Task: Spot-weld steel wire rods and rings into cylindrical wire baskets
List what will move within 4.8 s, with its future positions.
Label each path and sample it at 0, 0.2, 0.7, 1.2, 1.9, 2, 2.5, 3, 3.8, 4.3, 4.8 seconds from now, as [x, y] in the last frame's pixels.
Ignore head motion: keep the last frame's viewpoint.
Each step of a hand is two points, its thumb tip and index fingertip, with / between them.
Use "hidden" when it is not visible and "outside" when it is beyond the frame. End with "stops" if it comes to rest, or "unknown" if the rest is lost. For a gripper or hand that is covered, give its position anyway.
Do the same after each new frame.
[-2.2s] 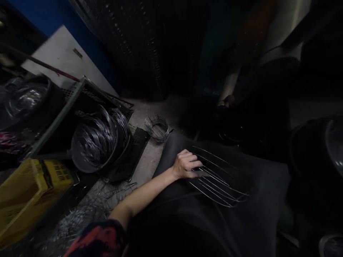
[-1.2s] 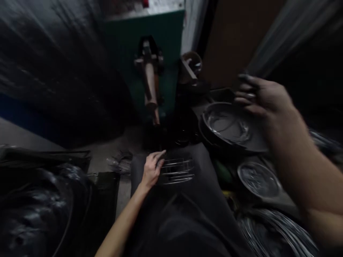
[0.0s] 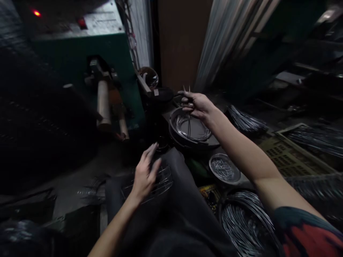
oval wire basket: [150, 183] [150, 183] [150, 183] [150, 183] [150, 183] [150, 183] [151, 184] [142, 166] [134, 155] stops
pair of curved wire rods: [187, 104] [168, 135] [138, 148] [138, 153] [140, 159] [137, 162] [137, 159] [131, 142] [125, 139] [124, 138] [124, 136]
left hand: [159, 160]/[158, 145] [166, 154]/[170, 145] [136, 167]/[141, 169] [133, 167]/[136, 170] [141, 172]/[145, 174] [138, 174]/[143, 176] [146, 203]/[136, 177] [134, 171]/[113, 153] [127, 161]/[104, 143] [126, 158]/[104, 137] [121, 160]/[95, 140]
right hand: [184, 96]/[180, 99] [159, 92]/[159, 95] [135, 152]/[132, 158] [145, 135]/[143, 141] [129, 161]/[134, 166] [128, 165]/[133, 169] [128, 161]/[133, 160] [121, 139]/[128, 139] [113, 133]/[123, 132] [115, 131]/[124, 131] [121, 129]/[125, 131]

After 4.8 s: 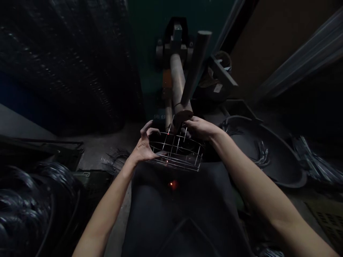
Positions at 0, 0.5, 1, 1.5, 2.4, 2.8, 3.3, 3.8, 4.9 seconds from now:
oval wire basket: [178, 151] [173, 149] [170, 150] [181, 174] [185, 203] [187, 197] [190, 182] [184, 157] [179, 153]
pair of curved wire rods: [178, 127] [173, 127] [180, 131] [188, 136] [198, 157] [200, 160] [191, 144] [186, 128] [183, 132]
left hand: [167, 154]/[152, 121] [164, 152]/[147, 120] [162, 151]/[148, 118] [174, 189]/[178, 164] [200, 170]/[198, 173] [177, 209]/[179, 186] [176, 185]/[177, 171] [173, 160]/[164, 141] [170, 151]/[158, 123]
right hand: [178, 118]/[180, 121] [170, 116]/[177, 118] [171, 115]/[177, 118] [192, 127]/[193, 130] [202, 172]/[193, 166] [195, 185]/[193, 185] [183, 154]/[185, 151] [176, 123]/[183, 124] [181, 115]/[184, 117]

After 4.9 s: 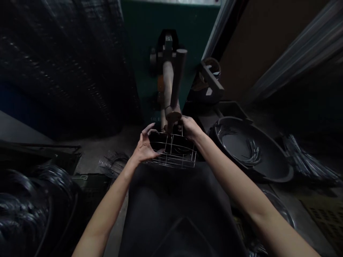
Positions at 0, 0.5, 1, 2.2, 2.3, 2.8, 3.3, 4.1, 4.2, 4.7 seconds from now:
oval wire basket: [173, 151] [164, 148] [162, 146] [186, 200] [186, 201] [189, 249] [183, 235] [186, 225] [188, 226] [184, 227]
pair of curved wire rods: [177, 131] hidden hidden [189, 169] [186, 162] [180, 156] [173, 147] [171, 132] [171, 132] [167, 133]
left hand: [164, 150]/[152, 123] [156, 147]/[141, 123] [155, 146]/[141, 120] [171, 203]/[174, 212] [157, 193]/[159, 199] [164, 164]/[166, 161] [162, 152]/[166, 146] [161, 136]/[161, 134] [161, 136]/[160, 134] [159, 136]/[159, 137]

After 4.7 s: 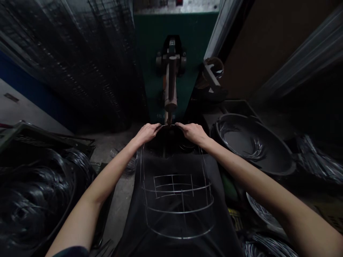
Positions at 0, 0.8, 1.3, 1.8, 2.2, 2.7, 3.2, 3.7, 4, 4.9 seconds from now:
oval wire basket: [178, 200] [177, 197] [181, 204] [176, 196] [184, 200] [175, 174] [168, 151] [158, 148] [152, 150] [147, 147]
pair of curved wire rods: [169, 124] [170, 124] [173, 125] [173, 123] [184, 139] [203, 138] [194, 134] [184, 135] [175, 134] [166, 131]
short steel wire piece: hidden hidden hidden hidden hidden hidden hidden [201, 145] [180, 131] [170, 126]
left hand: [162, 126]/[162, 128] [161, 126]/[159, 129] [163, 127]/[162, 130] [165, 125]/[163, 129] [157, 144]/[160, 145] [153, 166]/[153, 170] [163, 145]/[159, 150] [154, 148]/[149, 144] [147, 148]/[143, 150] [142, 142]/[138, 144]
right hand: [182, 128]/[176, 123] [179, 126]/[179, 127] [181, 128]/[182, 129] [183, 126]/[182, 129] [204, 152]/[202, 156] [239, 166]/[231, 160] [271, 190]/[273, 193] [202, 145]/[202, 147] [180, 132]/[182, 134] [171, 127]/[174, 128]

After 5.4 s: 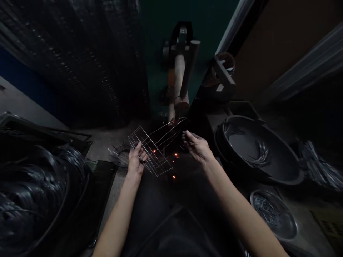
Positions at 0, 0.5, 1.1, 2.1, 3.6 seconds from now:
oval wire basket: [150, 151] [151, 156] [161, 169] [163, 157] [154, 152]
pair of curved wire rods: [170, 129] [183, 141] [183, 132] [188, 137] [173, 131]
left hand: [142, 143]/[139, 147] [150, 156]/[144, 157] [146, 160]/[156, 163] [159, 162]/[156, 154] [149, 150]/[146, 152]
right hand: [183, 130]/[185, 132] [162, 144]/[161, 140] [178, 189]/[172, 187] [277, 197]/[275, 194] [176, 128]/[179, 131]

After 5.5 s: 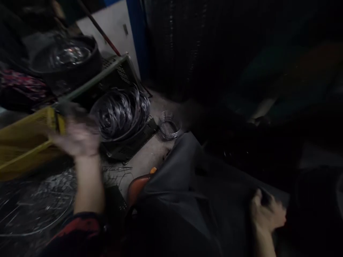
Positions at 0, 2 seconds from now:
left hand: [62, 123]/[83, 110] [164, 121]/[164, 119]
right hand: [260, 191]/[264, 188] [268, 200]/[286, 198]

